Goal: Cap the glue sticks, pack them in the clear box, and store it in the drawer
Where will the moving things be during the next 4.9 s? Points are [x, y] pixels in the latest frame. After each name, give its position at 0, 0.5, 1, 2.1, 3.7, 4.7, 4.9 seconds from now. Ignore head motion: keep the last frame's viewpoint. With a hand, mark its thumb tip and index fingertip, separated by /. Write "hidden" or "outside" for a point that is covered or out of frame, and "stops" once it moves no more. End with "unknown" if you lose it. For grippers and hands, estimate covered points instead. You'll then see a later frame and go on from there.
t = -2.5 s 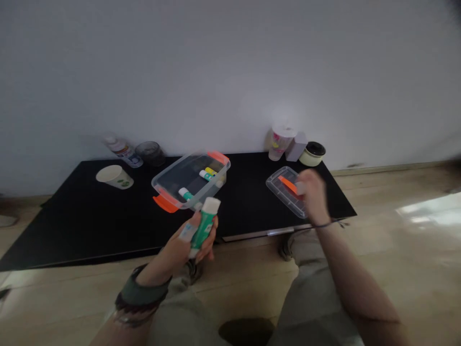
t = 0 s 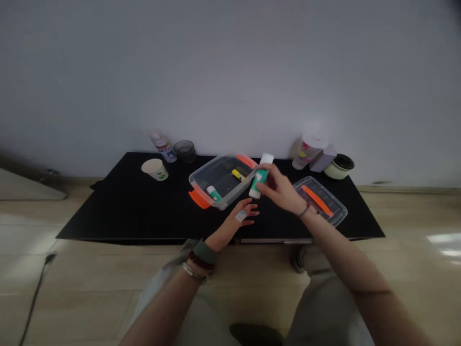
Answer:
green glue stick: [260, 178] [266, 218] [269, 235] [253, 202] [258, 199] stops
yellow glue stick: [239, 176] [239, 176] [239, 176] [239, 176] [238, 165] [260, 246] [263, 227]
white glue stick cap: [279, 187] [279, 187] [279, 187] [276, 191] [264, 154] stops
white glue stick cap: [267, 159] [266, 204] [276, 215] [257, 180] stops
yellow glue stick cap: [236, 173] [236, 173] [236, 173] [236, 173] [238, 152] [278, 195] [284, 201]
left hand: [252, 206]/[254, 202] [267, 219]/[266, 220] [276, 228]/[272, 237] [253, 209]/[250, 200] [248, 210]/[246, 200] [265, 228]/[264, 253] [264, 225]/[262, 236]
right hand: [254, 185]/[253, 170] [265, 211]/[264, 201] [267, 213]/[266, 214] [274, 192]/[273, 189] [236, 168]/[234, 163] unknown

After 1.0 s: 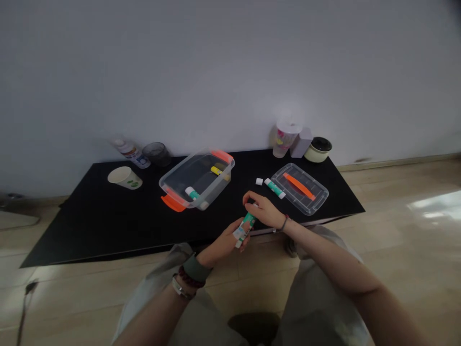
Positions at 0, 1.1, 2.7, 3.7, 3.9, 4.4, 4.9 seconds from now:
green glue stick: [245, 229] [234, 197] [239, 193] stops
yellow glue stick: [220, 173] [220, 173] [213, 161] [237, 240] [244, 221] [243, 211] [257, 198]
white glue stick cap: [259, 181] [258, 183] [243, 147] stops
white glue stick cap: [252, 208] [235, 174] stops
yellow glue stick cap: [215, 170] [215, 170] [208, 149] [260, 186] [268, 192] [253, 183] [253, 183]
left hand: [251, 221]/[251, 230] [234, 205]/[232, 196] [226, 206]/[224, 196] [240, 222]/[242, 248] [244, 219]/[245, 230] [249, 219]/[246, 213] [247, 224]/[246, 211]
right hand: [244, 207]/[244, 208] [254, 184]/[253, 181] [207, 165]/[204, 160] unknown

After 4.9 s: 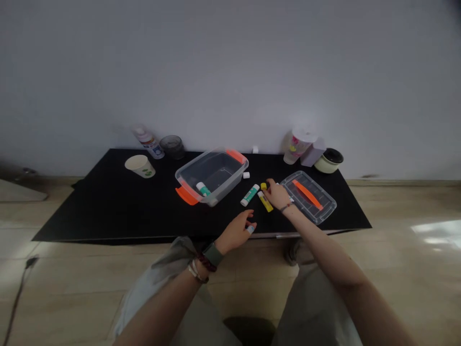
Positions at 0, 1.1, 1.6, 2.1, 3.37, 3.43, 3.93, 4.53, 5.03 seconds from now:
green glue stick: [205, 192] [205, 192] [205, 192] hidden [259, 260] [266, 270] [250, 204] [253, 196] [252, 209]
white glue stick cap: [255, 149] [265, 177] stops
white glue stick cap: [200, 186] [200, 186] [200, 186] hidden [329, 179] [341, 180] [275, 189] stops
left hand: [255, 225]/[255, 213] [244, 227]/[248, 219] [241, 227]/[243, 224] [236, 223]/[238, 215] [266, 244]/[266, 276] [267, 245]/[268, 271] [250, 209]/[244, 205] [248, 202]/[246, 194] [240, 264]/[240, 263]
right hand: [266, 190]/[266, 182] [270, 176]/[263, 174] [203, 185]/[198, 182] unknown

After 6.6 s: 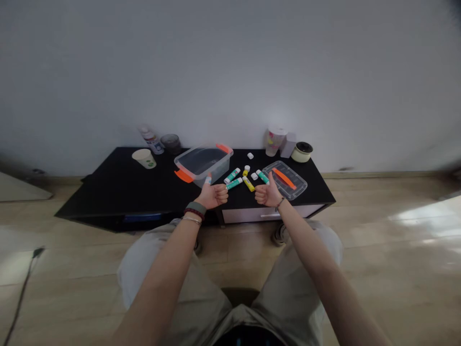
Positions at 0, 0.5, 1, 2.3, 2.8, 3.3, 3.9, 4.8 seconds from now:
green glue stick: [234, 183] [234, 183] [236, 181] [235, 180] [234, 182] [237, 184] [238, 188] [240, 190]
white glue stick cap: [254, 176] [254, 176] [253, 175] [243, 171] [244, 178] hidden hidden hidden
left hand: [210, 173]/[213, 190] [222, 175]/[218, 189] [234, 187]/[233, 185] [240, 182]/[240, 187] [239, 181]/[242, 192] [244, 190]/[241, 195] [244, 191]/[245, 198] [244, 196]/[243, 197]
right hand: [269, 172]/[266, 191] [258, 173]/[262, 188] [257, 177]/[256, 174] [245, 170]/[244, 174] [241, 175]/[244, 180] [242, 179]/[245, 184] stops

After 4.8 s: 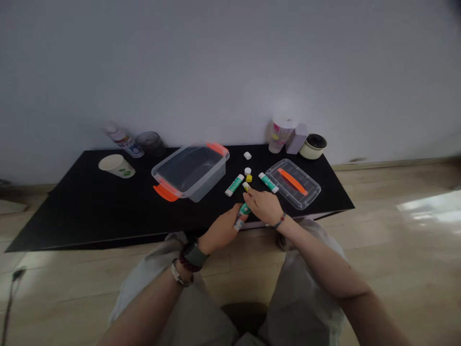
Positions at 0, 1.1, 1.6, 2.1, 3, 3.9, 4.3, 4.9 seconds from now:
green glue stick: [268, 183] [268, 183] [268, 183] [268, 183] [267, 180] [228, 195] [224, 197] [224, 198]
green glue stick: [243, 214] [218, 183] [192, 183] [190, 185] [187, 189] stops
white glue stick cap: hidden [227, 179] hidden hidden [179, 183] stops
left hand: [247, 216]/[246, 215] [215, 191]/[220, 178] [186, 183]/[192, 179] unknown
right hand: [244, 195]/[248, 200] [244, 198]/[241, 186] [237, 206]/[236, 191] [239, 207]/[239, 194] [266, 185]/[272, 180] [238, 187]/[238, 189] [244, 176]/[243, 172] [245, 168]/[243, 163]

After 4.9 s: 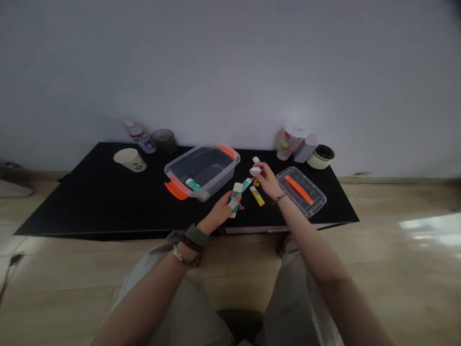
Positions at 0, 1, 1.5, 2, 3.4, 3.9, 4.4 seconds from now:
green glue stick: [235, 200] [246, 220] [249, 216] [249, 215] [246, 225] [248, 219] [246, 216]
white glue stick cap: [256, 170] [258, 202] hidden hidden [259, 210] hidden hidden
left hand: [242, 195]/[240, 200] [254, 217]/[253, 217] [253, 219]/[252, 217] [254, 220]/[252, 221] [255, 222]/[257, 224] [252, 222]/[251, 218] [249, 220]/[248, 215]
right hand: [254, 172]/[253, 167] [250, 202]/[254, 206] [251, 195]/[251, 205] [250, 198]/[251, 207] [245, 209]/[249, 214] [246, 204]/[250, 211] [247, 201]/[250, 207]

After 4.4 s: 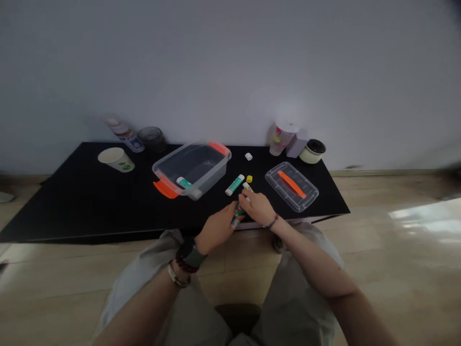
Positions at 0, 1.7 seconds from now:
right hand: [239, 198]/[242, 204] [231, 207]/[233, 206]

